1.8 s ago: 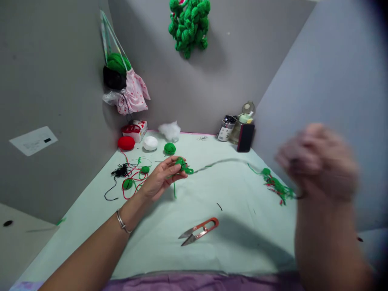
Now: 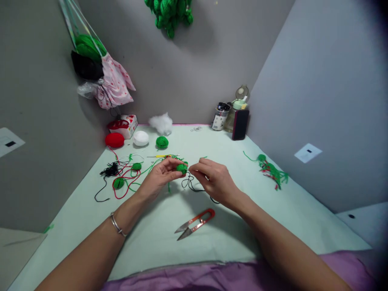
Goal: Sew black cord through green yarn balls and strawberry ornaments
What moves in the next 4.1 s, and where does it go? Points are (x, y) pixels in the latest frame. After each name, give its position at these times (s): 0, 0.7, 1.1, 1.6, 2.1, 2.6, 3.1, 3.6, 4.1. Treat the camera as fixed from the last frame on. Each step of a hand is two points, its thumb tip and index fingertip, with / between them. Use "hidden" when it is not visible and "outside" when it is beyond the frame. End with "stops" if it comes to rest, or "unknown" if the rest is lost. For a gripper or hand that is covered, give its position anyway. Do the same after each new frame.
small green yarn ball: (182, 168) (182, 170) (183, 169) (187, 178) (178, 173) (179, 176) (179, 173) (184, 171) (176, 168)
black cord threaded on a needle: (195, 186) (200, 188) (197, 188) (204, 191) (217, 157) (191, 179) (209, 168) (192, 177) (190, 177)
left hand: (184, 173)/(183, 166) (184, 175)/(184, 166) (185, 174)/(186, 166) (190, 181)/(191, 176) (177, 170)/(180, 169) (181, 171)/(180, 171) (180, 169)/(180, 169) (187, 177)/(184, 168) (182, 172)/(178, 165)
right hand: (193, 170)/(190, 176) (188, 173)/(190, 176) (192, 171)/(190, 173) (200, 158)/(202, 161) (262, 132)/(265, 133) (191, 170)/(191, 174) (216, 156)/(214, 155) (187, 175)/(188, 172) (188, 176)/(190, 181)

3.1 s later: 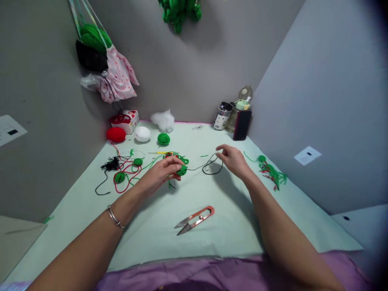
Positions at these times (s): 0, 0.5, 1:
black cord threaded on a needle: (210, 167) (194, 174) (193, 173)
left hand: (183, 165)/(182, 166) (189, 173)/(186, 164) (184, 168)/(181, 161)
right hand: (218, 154)/(216, 154) (189, 171)/(190, 169) (190, 173)/(192, 178)

